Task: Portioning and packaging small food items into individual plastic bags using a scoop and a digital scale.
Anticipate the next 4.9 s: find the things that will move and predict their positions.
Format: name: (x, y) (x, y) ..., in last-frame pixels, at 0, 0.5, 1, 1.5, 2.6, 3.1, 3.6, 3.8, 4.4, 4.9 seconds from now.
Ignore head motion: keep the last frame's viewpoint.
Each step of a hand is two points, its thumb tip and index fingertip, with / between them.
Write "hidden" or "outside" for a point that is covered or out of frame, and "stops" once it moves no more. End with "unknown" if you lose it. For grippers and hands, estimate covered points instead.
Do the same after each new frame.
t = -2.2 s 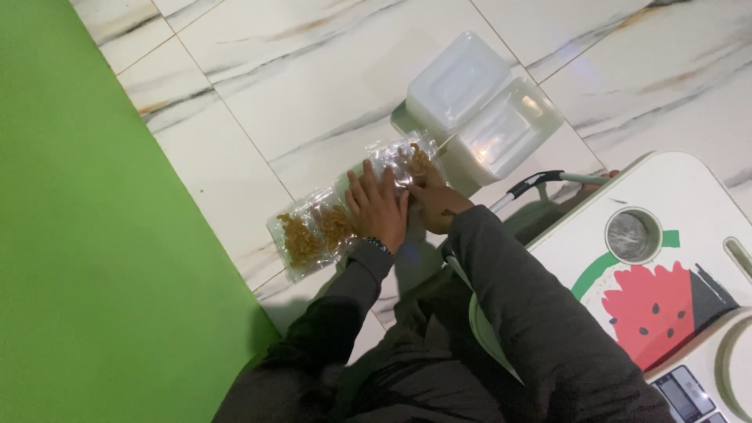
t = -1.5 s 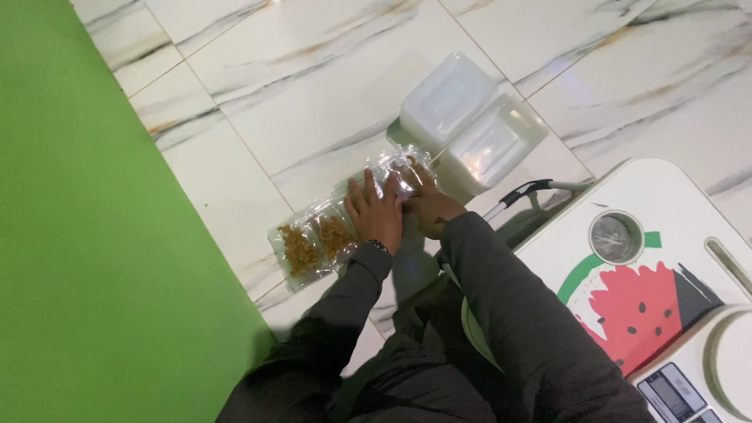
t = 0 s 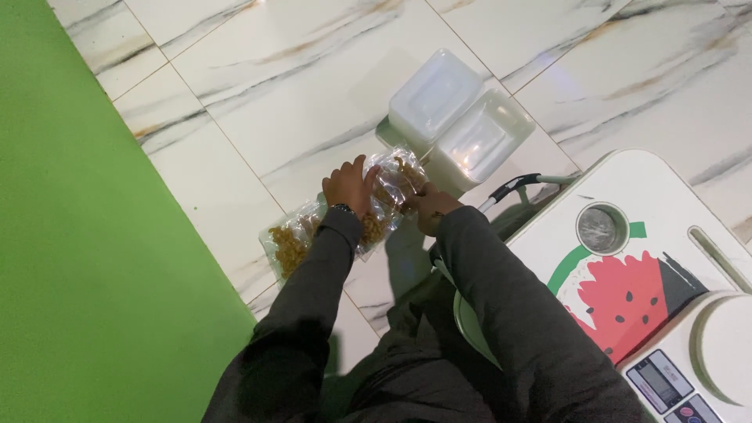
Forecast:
printed pack of plastic bags: hidden hidden hidden hidden hidden (691, 406) (691, 406) (691, 406) outside outside
clear bag filled with brown snacks: (402, 179) (397, 181) (391, 176) (395, 175) (401, 186) (455, 272) stops
clear bag filled with brown snacks: (369, 219) (359, 220) (364, 214) (366, 214) (362, 199) stops
left hand: (378, 166)/(362, 158) (348, 157)/(343, 160) (357, 170)/(351, 168) (382, 197)/(361, 153) (410, 214)/(410, 180) (397, 203)/(391, 177) (438, 200)/(446, 157) (605, 288)/(613, 262) outside outside
right hand: (428, 215)/(403, 213) (394, 217)/(401, 218) (407, 202)/(388, 168) (422, 200)/(426, 213) (436, 166)/(427, 171) outside outside outside outside outside

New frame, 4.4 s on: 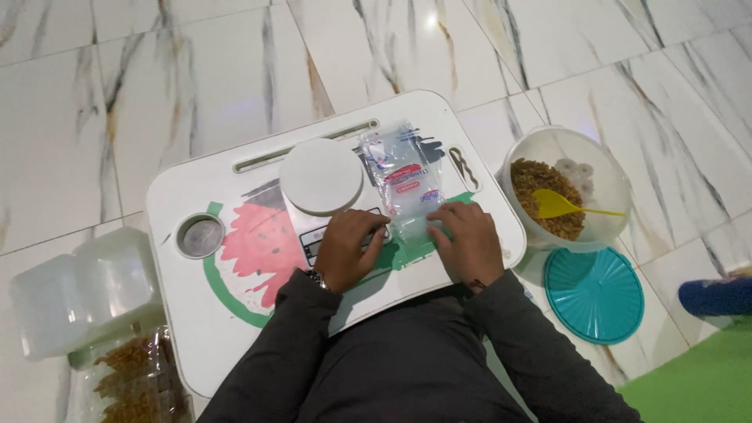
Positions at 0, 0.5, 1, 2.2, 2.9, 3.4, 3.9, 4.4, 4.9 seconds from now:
small clear plastic bag: hidden hidden (407, 215) (339, 190) stops
left hand: (383, 230)/(389, 220) (378, 223)/(384, 216) (379, 225)/(385, 216) (384, 238)/(372, 227) (381, 231)/(373, 230) (377, 227)/(371, 225) stops
right hand: (429, 231)/(426, 218) (419, 236)/(428, 220) (422, 227)/(426, 207) (384, 240)/(362, 209) (387, 234)/(363, 218) (391, 229)/(366, 219) (385, 224)/(370, 222) (375, 229)/(365, 227) (382, 223)/(371, 221)

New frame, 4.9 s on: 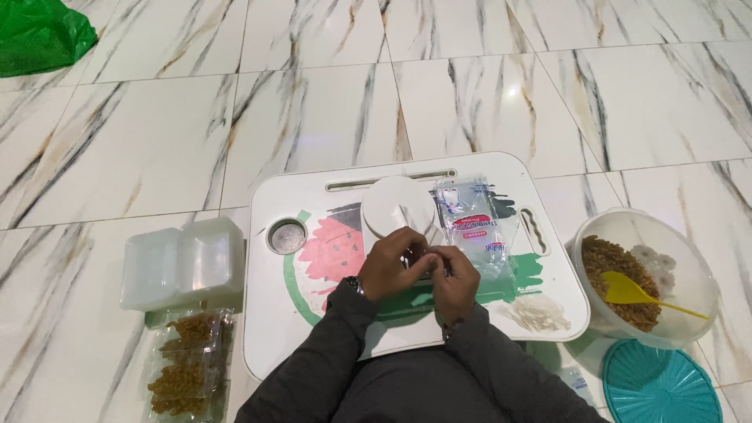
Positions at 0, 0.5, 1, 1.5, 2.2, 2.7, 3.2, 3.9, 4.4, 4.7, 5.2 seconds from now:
small clear plastic bag: (410, 219) (411, 220) (411, 220) (407, 217) (396, 219) (416, 234) (417, 229) (420, 235) (424, 254) (426, 258) (433, 258)
left hand: (435, 256)/(425, 250) (432, 254)/(420, 250) (430, 252)/(423, 248) (420, 241)/(422, 242) (430, 258)/(425, 252) (423, 249)/(417, 252) (420, 251)/(421, 270) (448, 286)/(420, 221) (443, 282)/(429, 221) (441, 283)/(433, 225) (438, 270)/(437, 226)
right hand: (438, 254)/(427, 251) (429, 253)/(427, 258) (427, 252)/(429, 264) (421, 256)/(425, 262) (427, 256)/(426, 260) (427, 256)/(430, 268) (428, 256)/(430, 276) (437, 251)/(429, 251) (436, 265)/(423, 261) (436, 272)/(426, 260) (424, 272)/(431, 252)

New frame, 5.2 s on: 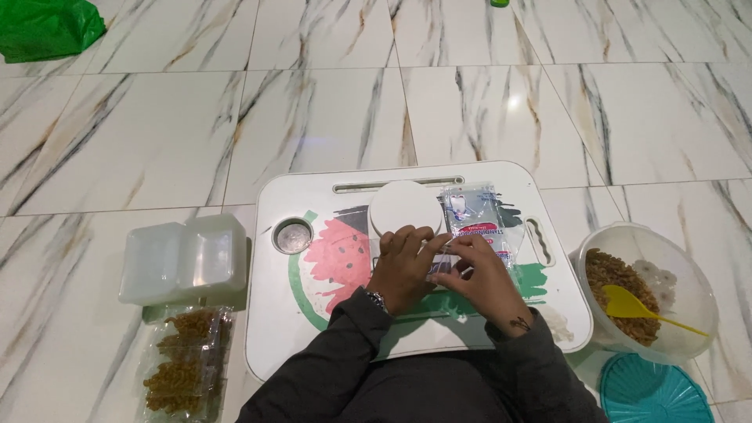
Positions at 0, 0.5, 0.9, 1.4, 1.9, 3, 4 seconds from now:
yellow plastic scoop: (629, 304) (629, 304) (629, 304) (629, 304) (611, 276) (598, 257) (590, 224)
small clear plastic bag: (442, 263) (445, 262) (450, 266) (421, 244) (408, 241) (409, 245) (429, 252)
left hand: (446, 275)/(448, 232) (449, 266)/(449, 244) (452, 269)/(450, 249) (440, 261)/(410, 218) (431, 255)/(411, 227) (432, 256)/(412, 222) (448, 271)/(427, 225)
right hand: (432, 276)/(440, 257) (432, 275)/(437, 265) (429, 275)/(436, 261) (520, 236)/(518, 238) (621, 286)/(617, 294) (611, 268)/(612, 283) (616, 229)/(619, 232)

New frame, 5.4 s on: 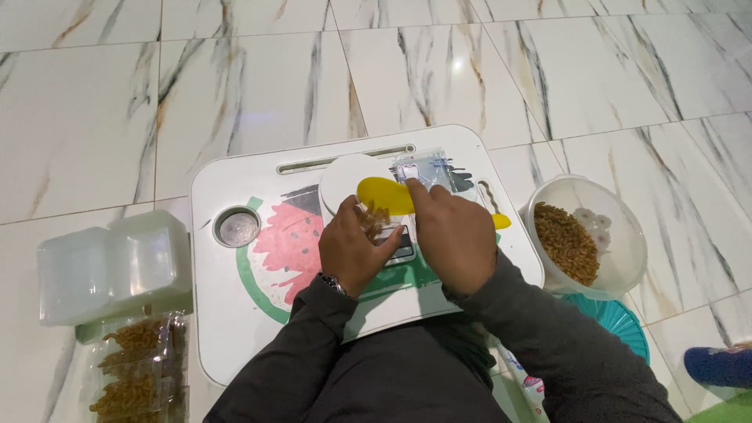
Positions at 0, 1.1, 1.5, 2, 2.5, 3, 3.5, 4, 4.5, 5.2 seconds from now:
yellow plastic scoop: (390, 196) (557, 245) (550, 249) (545, 237) (555, 209) (411, 198) (470, 186) (551, 257) (572, 276) (572, 276)
small clear plastic bag: (376, 226) (358, 222) (360, 221) (360, 221) (382, 230) (381, 234) (371, 232) (368, 232) (377, 235) (396, 255)
left hand: (400, 228)/(358, 200) (387, 229)/(356, 202) (387, 229)/(356, 202) (388, 232)/(356, 203) (407, 240)/(373, 201) (405, 239)/(370, 201) (397, 235)/(359, 202) (397, 238)/(358, 208) (405, 240)/(368, 208) (407, 260)/(392, 228)
right hand: (422, 204)/(418, 185) (580, 252)/(578, 264) (571, 254)/(573, 271) (565, 236)/(573, 259) (584, 219)/(591, 229) (443, 203)/(450, 201) (499, 206)/(500, 195) (576, 255)/(574, 264) (555, 214)/(553, 209) (425, 232)/(418, 212)

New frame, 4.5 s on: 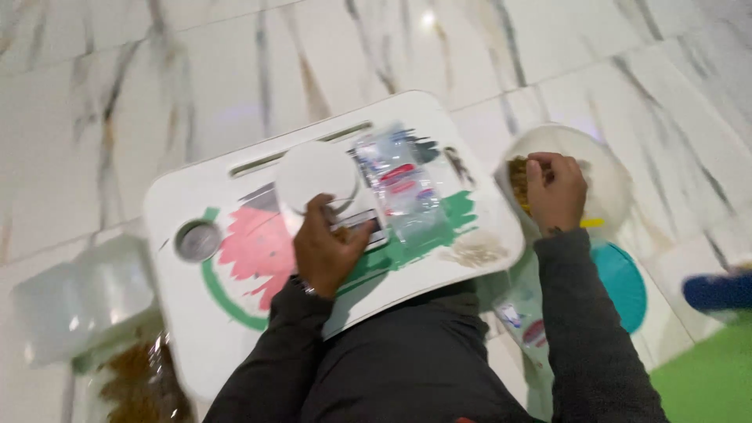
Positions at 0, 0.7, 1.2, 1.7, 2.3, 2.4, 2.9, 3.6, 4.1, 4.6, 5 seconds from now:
small clear plastic bag: (344, 223) (365, 242) (367, 233) (349, 222) (316, 185) (316, 185) (316, 185) (316, 185) (321, 188) (329, 214) (340, 223)
left hand: (372, 224)/(329, 197) (375, 246)/(357, 214) (374, 248)/(363, 220) (338, 217)/(333, 200) (214, 205)/(232, 198) (205, 206)/(224, 200) (198, 211)/(216, 203) (205, 214)/(223, 207) (214, 215)/(231, 210) (365, 238)/(296, 175) (381, 254)/(321, 182)
right hand: (532, 168)/(530, 163) (388, 214)/(377, 194) (402, 199)/(393, 180) (390, 187)/(386, 178) (369, 178)/(374, 173) (372, 181)/(384, 169) (461, 173)/(464, 166) (448, 174)/(450, 168) (376, 189)/(392, 194) (353, 212)/(358, 216) (355, 238)/(357, 200)

